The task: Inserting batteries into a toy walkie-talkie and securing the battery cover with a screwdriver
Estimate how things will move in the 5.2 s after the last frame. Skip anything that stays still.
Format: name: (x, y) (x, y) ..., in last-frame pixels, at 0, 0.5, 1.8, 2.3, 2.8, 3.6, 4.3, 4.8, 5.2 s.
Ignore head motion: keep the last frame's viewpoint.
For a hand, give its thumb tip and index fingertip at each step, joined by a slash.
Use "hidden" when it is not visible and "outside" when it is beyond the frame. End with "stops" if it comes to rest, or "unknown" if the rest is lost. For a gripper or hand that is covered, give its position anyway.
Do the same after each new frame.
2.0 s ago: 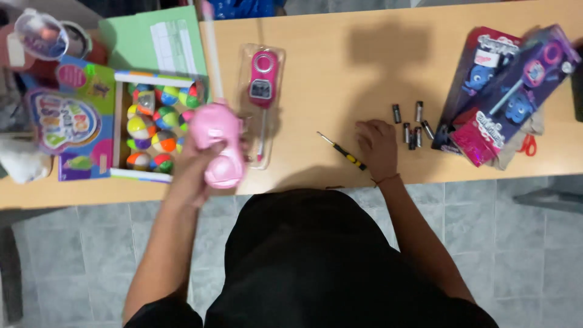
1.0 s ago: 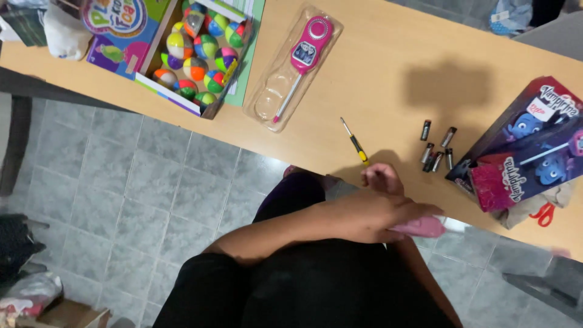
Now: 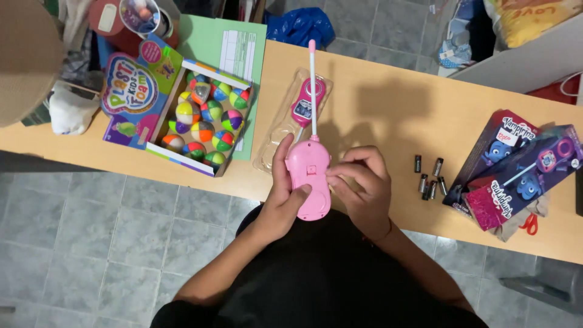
light pink toy walkie-talkie: (310, 179) (294, 153) (294, 175) (303, 182) (311, 174) (325, 170) (329, 164) (328, 163) (330, 169)
pink battery cover: (312, 196) (292, 169) (289, 192) (296, 197) (306, 190) (328, 182) (327, 180) (325, 178) (327, 185)
left hand: (303, 187)/(289, 136) (278, 136)/(290, 112) (283, 157)/(297, 137) (293, 163)/(309, 146) (297, 156)/(307, 137) (310, 151)/(318, 132) (317, 145)/(325, 125) (314, 145)/(324, 125) (314, 151)/(323, 133)
right hand: (331, 174)/(332, 172) (372, 161)/(373, 162) (297, 169)/(303, 169) (311, 177)/(317, 176) (320, 171)/(321, 163) (338, 163)/(345, 158) (331, 156)/(337, 152) (329, 160)/(333, 153) (336, 168)/(340, 161)

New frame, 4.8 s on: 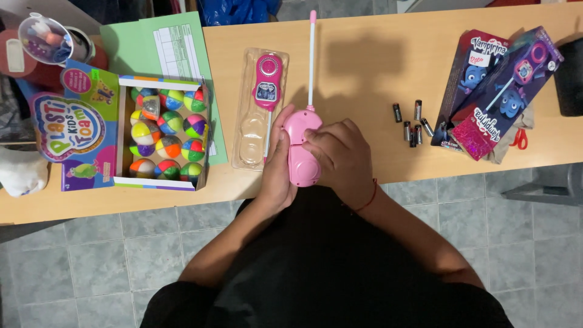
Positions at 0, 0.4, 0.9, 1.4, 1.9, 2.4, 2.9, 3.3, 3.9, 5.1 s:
light pink toy walkie-talkie: (303, 147) (308, 152) (312, 161) (322, 168) (325, 168) (307, 162) (327, 168) (336, 168) (344, 165) (337, 164)
pink battery cover: (304, 164) (308, 170) (313, 180) (322, 187) (323, 187) (310, 180) (331, 186) (341, 186) (347, 183) (338, 183)
left hand: (284, 132)/(289, 107) (286, 138)/(291, 115) (295, 153)/(298, 123) (318, 167)/(311, 125) (329, 173)/(321, 131) (310, 157)/(293, 124) (327, 167)/(304, 129) (343, 170)/(320, 129) (349, 171)/(327, 126) (341, 170)/(323, 126)
right hand: (303, 144)/(305, 135) (313, 151)/(314, 141) (320, 164)/(321, 159) (330, 164)/(355, 145) (365, 142)/(362, 129) (348, 130)/(349, 128) (332, 160)/(332, 155) (341, 157)/(341, 151) (352, 155)/(350, 149) (348, 154)/(346, 145)

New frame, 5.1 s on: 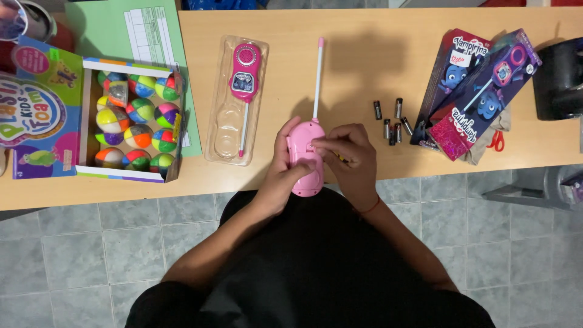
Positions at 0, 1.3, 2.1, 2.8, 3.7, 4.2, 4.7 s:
light pink toy walkie-talkie: (307, 158) (315, 167) (328, 174) (343, 177) (379, 175) (376, 179) (375, 181)
pink battery cover: (308, 177) (313, 187) (326, 194) (342, 196) hidden hidden hidden
yellow and black screwdriver: (341, 158) (392, 166) (402, 174) (428, 192) (405, 202) (403, 200) (400, 202)
left hand: (311, 164)/(295, 118) (318, 174)/(306, 125) (329, 181)/(322, 131) (345, 193)/(340, 143) (365, 192)/(390, 159) (364, 198)/(388, 159) (364, 197)/(387, 160)
right hand: (317, 147)/(315, 138) (415, 172)/(418, 157) (416, 179)/(419, 167) (440, 205)/(442, 175) (411, 206)/(393, 200) (404, 196)/(399, 200) (395, 196)/(400, 209)

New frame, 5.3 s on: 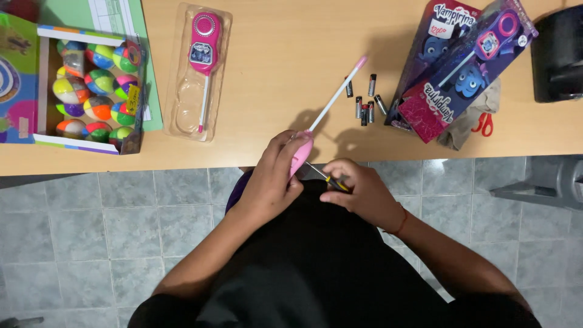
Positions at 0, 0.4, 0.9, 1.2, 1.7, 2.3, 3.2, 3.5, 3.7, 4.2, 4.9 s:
light pink toy walkie-talkie: (301, 155) (274, 152) (217, 141) (191, 128) (173, 123) (155, 99) (184, 99) (178, 100) (188, 107) (204, 131) (316, 157)
yellow and black screwdriver: (334, 183) (318, 184) (254, 160) (225, 160) (194, 141) (230, 138) (267, 104) (281, 91) (279, 98) stops
dark pink toy walkie-talkie: (203, 42) (203, 42) (203, 42) (203, 42) (203, 42) (203, 42) (203, 42) (203, 42) (203, 42) (217, 60) (402, 130)
clear plastic tray: (197, 73) (197, 73) (197, 73) (197, 73) (197, 73) (197, 73) (197, 73) (197, 73) (197, 73) (210, 94) (356, 142)
left hand: (293, 173)/(309, 131) (271, 170)/(280, 125) (214, 162)/(216, 120) (189, 153)/(190, 114) (172, 150)/(172, 106) (162, 118)/(166, 78) (193, 125)/(183, 85) (193, 123)/(165, 74) (198, 127)/(170, 70) (201, 130)/(201, 101) (301, 122)/(320, 98)
right hand: (325, 192)/(326, 178) (310, 170)/(309, 188) (259, 156)/(266, 164) (230, 152)/(230, 167) (203, 141)/(208, 145) (231, 127)/(228, 136) (266, 112)/(271, 96) (274, 115)/(274, 100) (258, 117)/(259, 102) (219, 130)/(235, 115) (352, 153)/(350, 129)

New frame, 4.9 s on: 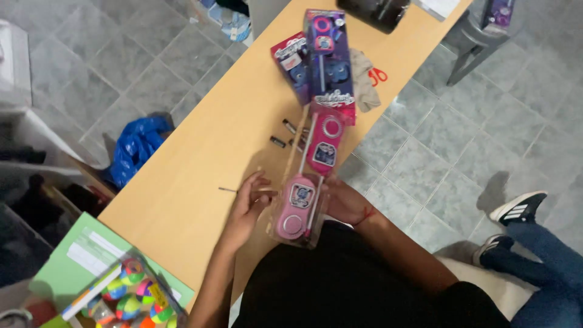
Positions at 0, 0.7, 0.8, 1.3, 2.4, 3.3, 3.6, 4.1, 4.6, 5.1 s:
light pink toy walkie-talkie: (297, 209) (397, 169) (397, 165) (376, 164) (246, 232) (276, 213) (280, 203) hidden hidden hidden
dark pink toy walkie-talkie: (326, 141) (455, 134) (455, 127) (428, 107) (328, 203) (347, 210) (357, 205) (275, 200) (228, 228) (173, 232)
clear plastic tray: (310, 175) (424, 155) (425, 149) (398, 140) (285, 226) (308, 219) (320, 207) (283, 193) hidden hidden
purple Vampirina box with pink flap: (330, 64) (330, 67) (333, 64) (274, 70) (180, 211) (208, 208) (213, 205) (215, 198) (226, 209) (201, 181)
left hand: (267, 197)/(264, 172) (333, 116)/(345, 90) (337, 100)/(347, 78) (253, 78)/(252, 43) (191, 234)/(186, 220) (244, 262)/(235, 248) (259, 245)/(252, 232) (272, 229)/(257, 209) (240, 251)/(203, 239) (147, 263)/(146, 236)
right hand: (314, 184)/(299, 171) (425, 164)/(430, 145) (427, 158)/(428, 139) (422, 140)/(403, 134) (319, 235)/(292, 218) (327, 225)/(328, 215) (314, 220)/(328, 202) (299, 221)/(300, 184) (280, 211)/(268, 195) (174, 221)/(156, 202)

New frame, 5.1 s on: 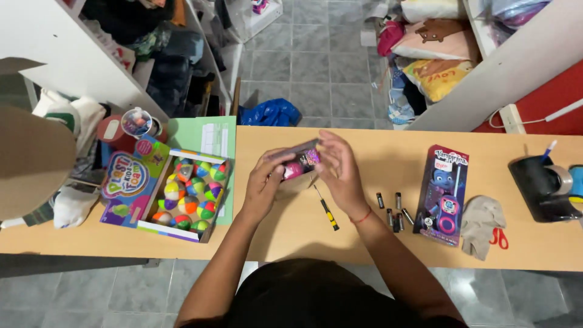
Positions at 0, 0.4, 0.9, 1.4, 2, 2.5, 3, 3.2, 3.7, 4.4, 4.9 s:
purple Vampirina box with pink flap: (299, 168) (299, 170) (312, 182) (295, 188) (250, 178) (211, 186) stops
Vampirina box with price sticker: (442, 194) (442, 194) (442, 194) (442, 194) (443, 182) (467, 196) (459, 203) stops
left hand: (281, 166)/(294, 154) (277, 154)/(274, 147) (272, 159)/(283, 158) (291, 179)/(290, 171) (276, 180)/(252, 153) (356, 232)/(347, 213) (454, 241)/(461, 229) (514, 254)/(533, 240) (522, 230)/(546, 218) (525, 224)/(550, 217) (538, 221)/(559, 209)
right hand: (315, 163)/(316, 144) (302, 143)/(293, 141) (312, 152)/(299, 145) (314, 160)/(301, 152) (406, 207)/(431, 199) (450, 236)/(490, 221) (561, 217)/(563, 220) (571, 201)/(565, 211) (562, 207)/(555, 211) (561, 225)/(560, 229) (564, 217)/(564, 221)

